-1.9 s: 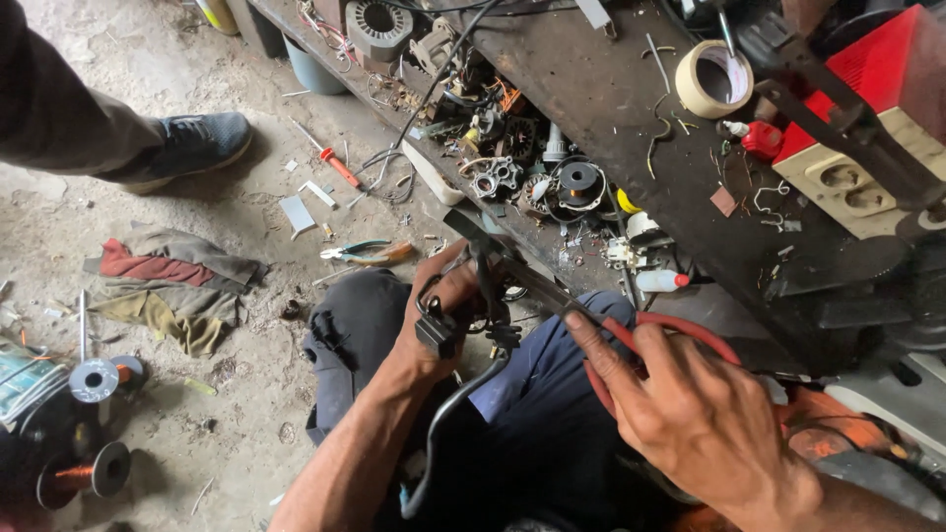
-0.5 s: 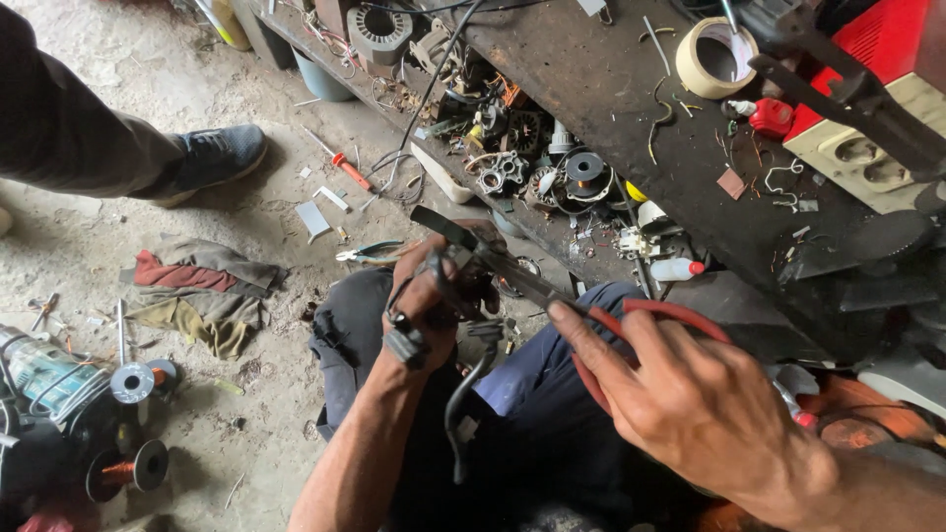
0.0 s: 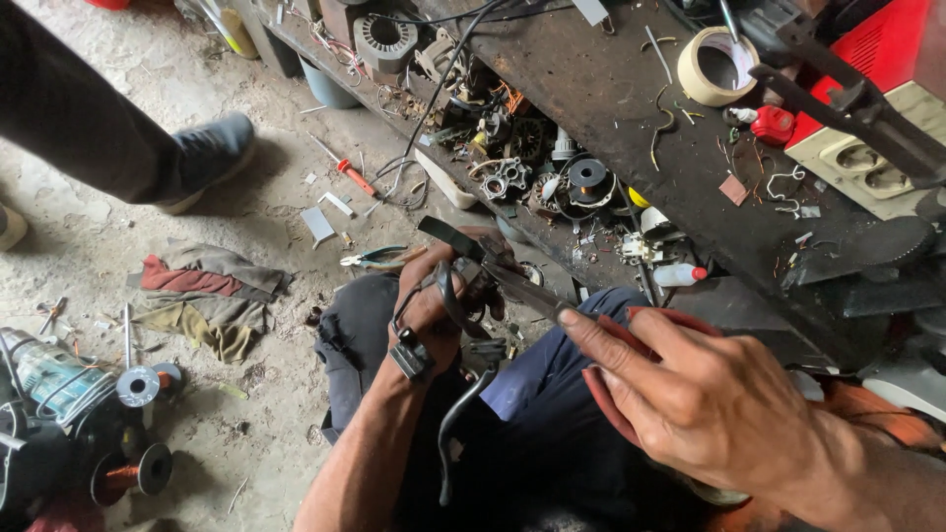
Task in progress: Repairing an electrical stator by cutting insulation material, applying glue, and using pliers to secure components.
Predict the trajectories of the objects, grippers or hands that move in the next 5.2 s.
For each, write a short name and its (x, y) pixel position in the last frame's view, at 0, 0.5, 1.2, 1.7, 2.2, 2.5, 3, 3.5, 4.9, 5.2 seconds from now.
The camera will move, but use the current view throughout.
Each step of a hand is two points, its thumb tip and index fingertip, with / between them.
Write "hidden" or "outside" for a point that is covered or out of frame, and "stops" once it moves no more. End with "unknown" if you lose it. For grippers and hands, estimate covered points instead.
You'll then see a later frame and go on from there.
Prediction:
copper-wound stator with cable: (461, 288) (467, 284) (492, 279) (493, 281) (464, 287) (452, 285) (463, 284) (461, 281) (507, 306) (502, 306)
red-handled scissors: (588, 322) (588, 313) (573, 309) (569, 308) (569, 305) (585, 315) (585, 311) (596, 345) (564, 458) (564, 458)
grey-green insulation strip: (448, 236) (455, 231) hidden hidden (452, 227) (444, 229) (457, 234) (440, 228) (526, 281) (516, 285)
left hand: (460, 279)/(501, 241) (471, 292)/(469, 271) (475, 271)/(490, 245) (470, 277)/(487, 241) (462, 267)/(489, 235) (458, 267)/(491, 244) (473, 278)/(494, 247) (434, 274)/(490, 245) (542, 328)/(518, 276) (526, 336)/(504, 281)
right hand: (606, 368)/(603, 338) (618, 350)/(569, 298) (593, 315)/(610, 311) (599, 336)/(593, 317) (594, 338)/(558, 291) (609, 352)/(575, 304) (624, 332)/(563, 290) (622, 370)/(619, 349) (543, 291)/(543, 309) (532, 306)/(527, 325)

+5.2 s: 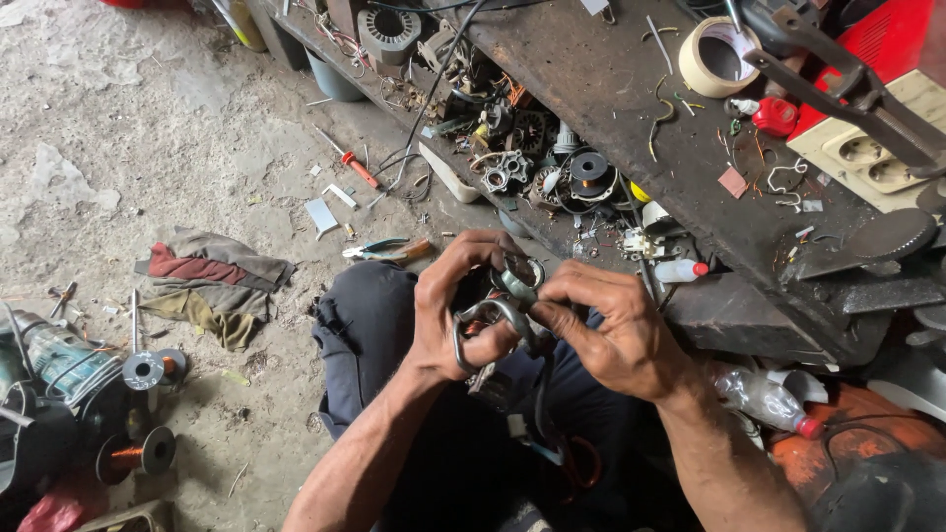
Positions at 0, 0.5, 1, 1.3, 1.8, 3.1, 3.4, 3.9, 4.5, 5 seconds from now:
copper-wound stator with cable: (506, 299) (493, 298) (490, 293) (491, 286) (530, 286) (553, 264) (548, 272) (551, 274) (551, 279) (544, 285)
grey-green insulation strip: (520, 278) (513, 283) (514, 277) (514, 271) (565, 262) (588, 275) (573, 281) (573, 277) (580, 271) (573, 269)
left hand: (529, 328)/(509, 274) (491, 315)/(506, 276) (487, 287)/(504, 267) (468, 283)/(512, 259) (450, 295)/(471, 272) (572, 295)/(578, 242) (582, 315)/(571, 241) (579, 312)/(573, 243) (577, 307)/(572, 257) (566, 287)/(565, 260)
right hand: (536, 299)/(531, 319) (529, 298)/(535, 307) (529, 279)/(539, 314) (526, 283)/(541, 262) (561, 285)/(580, 257) (584, 285)/(603, 275) (600, 277)/(609, 277) (586, 271)/(584, 275) (599, 281)/(599, 291) (588, 282)/(587, 297)

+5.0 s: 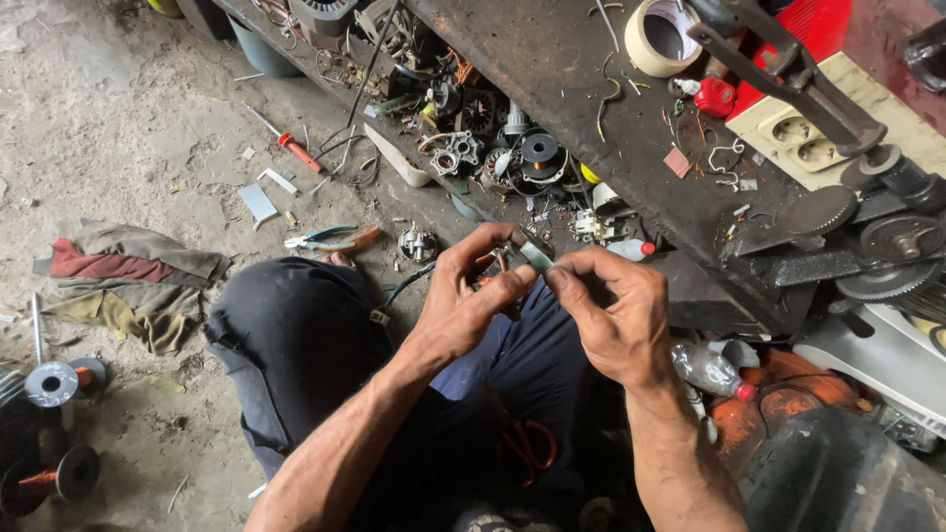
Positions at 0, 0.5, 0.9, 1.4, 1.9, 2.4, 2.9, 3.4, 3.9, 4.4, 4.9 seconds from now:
copper-wound stator with cable: (506, 275) (510, 283) (510, 277) (504, 278) (513, 275) (476, 265) (497, 281) (515, 297) (513, 291) stops
grey-green insulation strip: (535, 257) (532, 258) (531, 261) (521, 241) hidden hidden hidden hidden hidden hidden hidden
left hand: (528, 276)/(526, 248) (520, 266)/(523, 237) (511, 284)/(507, 206) (510, 224)/(499, 201) (504, 304)/(535, 254) (509, 272)/(481, 214) (470, 246)/(489, 230) (507, 281)/(528, 261) (480, 254)/(510, 240) (466, 240)/(503, 257) (473, 252)/(509, 234)
right hand: (550, 270)/(550, 285) (555, 268)/(555, 282) (546, 271)/(551, 269) (543, 269)/(543, 266) (543, 269)/(540, 269) (585, 268)/(579, 267) (577, 257)/(581, 249) (565, 280)/(549, 260) (586, 286)/(560, 237) (554, 252)/(546, 242) (560, 246)/(552, 221)

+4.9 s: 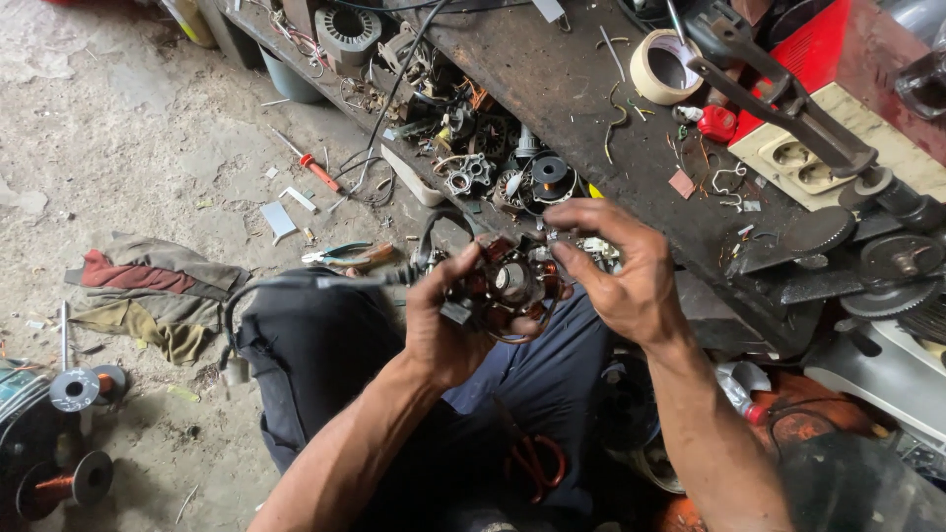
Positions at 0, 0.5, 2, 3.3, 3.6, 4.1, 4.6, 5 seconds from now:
copper-wound stator with cable: (508, 281) (520, 288) (504, 298) (484, 334) (468, 343) (464, 349) stops
red-handled scissors: (529, 449) (529, 449) (529, 449) (512, 455) (537, 437) (594, 390) (587, 385) (587, 387)
left hand: (473, 249)/(507, 235) (554, 328)/(540, 268) (506, 279)/(512, 278) (462, 350)/(505, 307) (460, 364)/(504, 347) (461, 363)/(495, 361) (465, 360)/(489, 361) (468, 366)/(492, 366)
right hand: (554, 244)/(547, 221) (552, 275)/(560, 278) (548, 275)/(532, 281) (522, 470)/(532, 453) (525, 470)/(538, 456) (603, 417)/(616, 424) (590, 413)/(613, 416) (585, 422)/(612, 422)

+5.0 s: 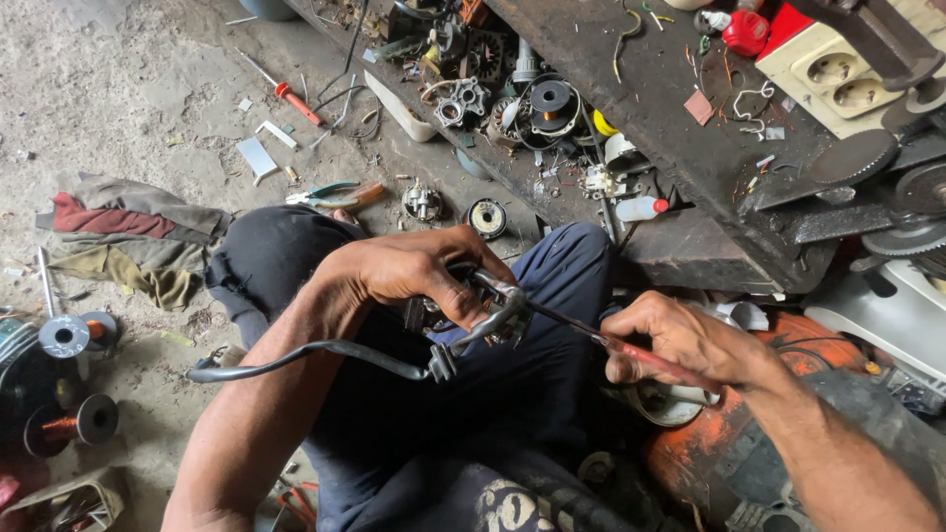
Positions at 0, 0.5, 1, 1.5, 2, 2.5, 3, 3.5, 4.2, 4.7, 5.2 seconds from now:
copper-wound stator with cable: (473, 304) (490, 240) (490, 223) (448, 202) (433, 204) (467, 208) (475, 212) (479, 210) (464, 206) (460, 189) (471, 196)
red-handled scissors: (613, 344) (544, 358) (532, 388) (548, 402) stops
small white glue bottle: hidden hidden hidden hidden (531, 118) (607, 185) (551, 191) (553, 189) (559, 145) (535, 117) hidden
left hand: (478, 322)/(503, 320) (488, 241)/(518, 208) (482, 211)/(511, 180) (417, 174)/(450, 147) (386, 172)/(427, 150) (423, 182)/(463, 169) (451, 181)/(476, 163) (456, 181)/(479, 162) (428, 177)/(453, 151) (440, 171)/(456, 140) (456, 188)/(457, 135)
right hand: (603, 373)/(631, 371) (552, 390)/(554, 381) (546, 407)/(550, 384) (545, 189)/(550, 180) (522, 115)/(526, 109) (567, 203)/(595, 175) (526, 195)/(542, 171) (523, 195)/(536, 174) (545, 150)/(564, 136) (534, 129)/(560, 99) (490, 265)/(471, 200)

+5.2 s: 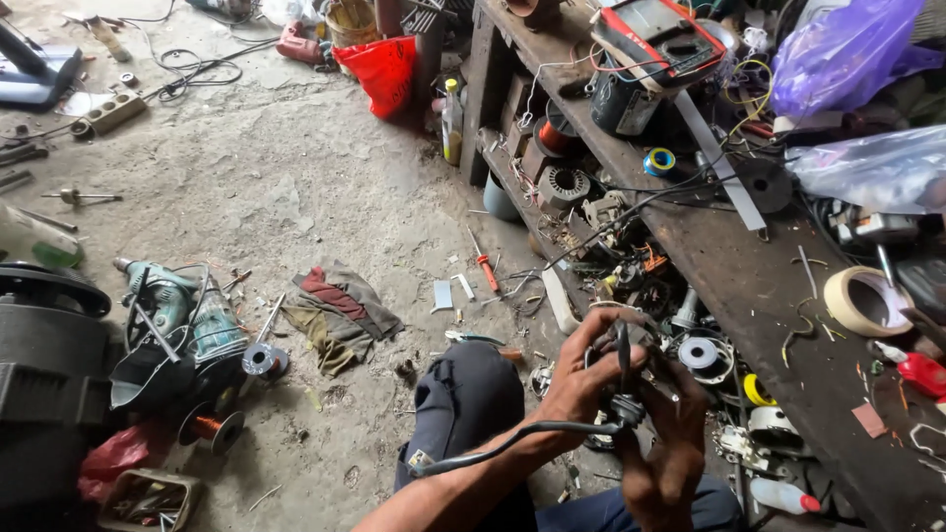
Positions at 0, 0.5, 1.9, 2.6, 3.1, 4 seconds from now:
copper-wound stator with cable: (633, 369) (678, 415) (671, 420) (633, 429) (620, 433) (600, 409)
left hand: (638, 355)/(644, 326) (700, 424)/(697, 364) (627, 464)/(663, 387) (591, 351)/(630, 392) (571, 363)/(600, 402) (546, 362)/(622, 381)
right hand: (615, 432)/(626, 374) (652, 414)/(676, 390) (717, 467)/(715, 461) (670, 455)/(676, 435) (651, 446)/(657, 410) outside

